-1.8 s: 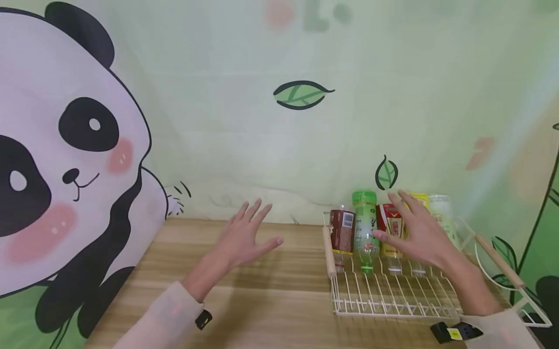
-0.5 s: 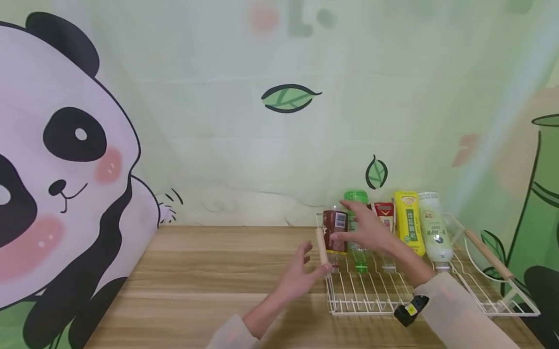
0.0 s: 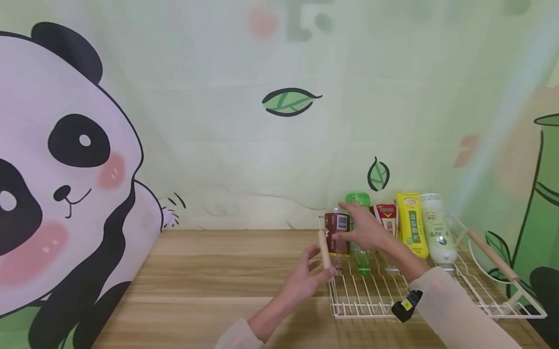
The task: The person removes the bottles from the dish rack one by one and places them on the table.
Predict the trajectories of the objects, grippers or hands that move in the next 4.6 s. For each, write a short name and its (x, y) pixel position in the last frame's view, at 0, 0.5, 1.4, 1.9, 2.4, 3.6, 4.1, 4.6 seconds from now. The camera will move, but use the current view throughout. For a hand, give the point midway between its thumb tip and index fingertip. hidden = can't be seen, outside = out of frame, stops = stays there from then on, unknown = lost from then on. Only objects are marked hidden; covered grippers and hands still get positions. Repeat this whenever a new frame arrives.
clear bottle with dark brown label: (337, 237) (339, 238) (341, 241) (342, 241) (344, 242) (350, 235) (348, 228) (337, 218)
left hand: (320, 250) (322, 250) (322, 251) (322, 250) (321, 250) (321, 249) (312, 243) (295, 226)
right hand: (329, 214) (330, 216) (335, 214) (338, 216) (339, 217) (343, 210) (345, 206) (338, 201)

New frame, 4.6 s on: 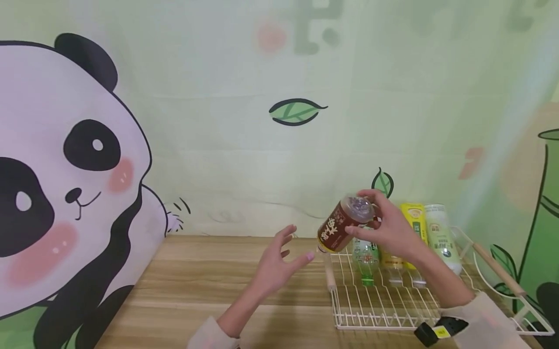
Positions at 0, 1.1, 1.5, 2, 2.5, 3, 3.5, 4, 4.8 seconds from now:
clear bottle with dark brown label: (341, 226) (309, 236) (308, 232) (307, 233) (258, 234) (198, 224) (180, 242) (178, 247) (178, 249)
left hand: (299, 233) (289, 233) (282, 223) (281, 219) (249, 218) (195, 210) (178, 228) (179, 233) (180, 233)
right hand: (342, 209) (323, 226) (323, 229) (315, 237) (338, 225) (351, 226) (354, 230) stops

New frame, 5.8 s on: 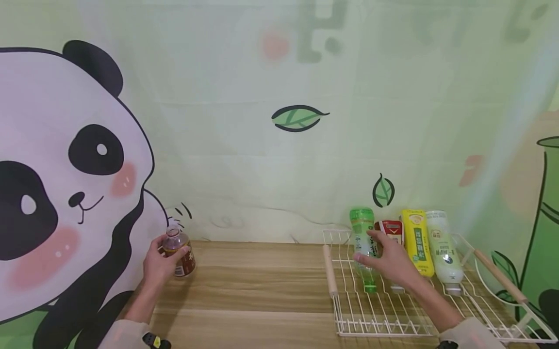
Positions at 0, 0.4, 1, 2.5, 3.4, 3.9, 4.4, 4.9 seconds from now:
green plastic bottle: (365, 248) (363, 247) (356, 245) (356, 246) (336, 234) (331, 245) (325, 249) (322, 250)
right hand: (350, 236) (348, 236) (349, 238) (347, 244) (335, 233) (326, 241) (317, 244) (314, 245)

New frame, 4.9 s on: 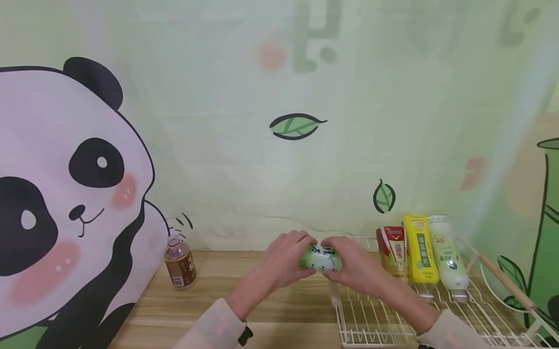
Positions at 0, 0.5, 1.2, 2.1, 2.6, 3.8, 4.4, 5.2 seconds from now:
green plastic bottle: (323, 258) (320, 261) (288, 250) (222, 251) (223, 257) (216, 260) (210, 260) (209, 262)
left hand: (310, 252) (307, 253) (273, 247) (227, 246) (226, 252) (218, 253) (213, 255) (211, 255)
right hand: (315, 253) (312, 254) (333, 242) (376, 232) (380, 236) (380, 239) (375, 244) (373, 254)

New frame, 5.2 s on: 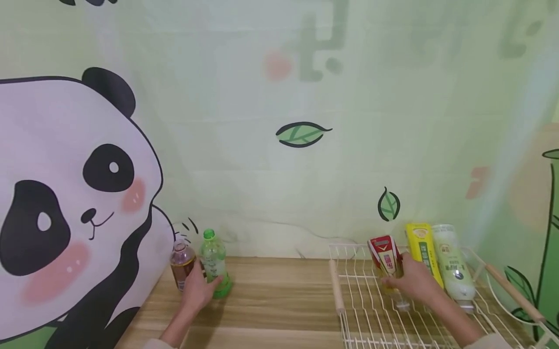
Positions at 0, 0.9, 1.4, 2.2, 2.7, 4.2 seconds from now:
bottle with red and gold label: (389, 267) (384, 257) (371, 249) (343, 257) (337, 264) (333, 274)
left hand: (215, 260) (206, 247) (254, 240) (320, 244) (322, 252) (318, 266)
right hand: (377, 261) (374, 252) (361, 245) (339, 252) (330, 258) (327, 268)

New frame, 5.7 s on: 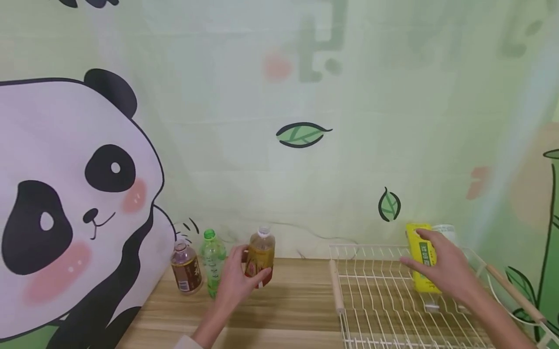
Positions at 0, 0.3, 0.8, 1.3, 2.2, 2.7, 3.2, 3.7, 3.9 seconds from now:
bottle with red and gold label: (260, 257) (256, 264) (253, 272) (252, 273) (248, 274) stops
left hand: (259, 250) (254, 258) (252, 264) (249, 267) (246, 267) stops
right hand: (394, 238) (405, 240) (409, 246) (408, 248) (410, 253) (408, 253) stops

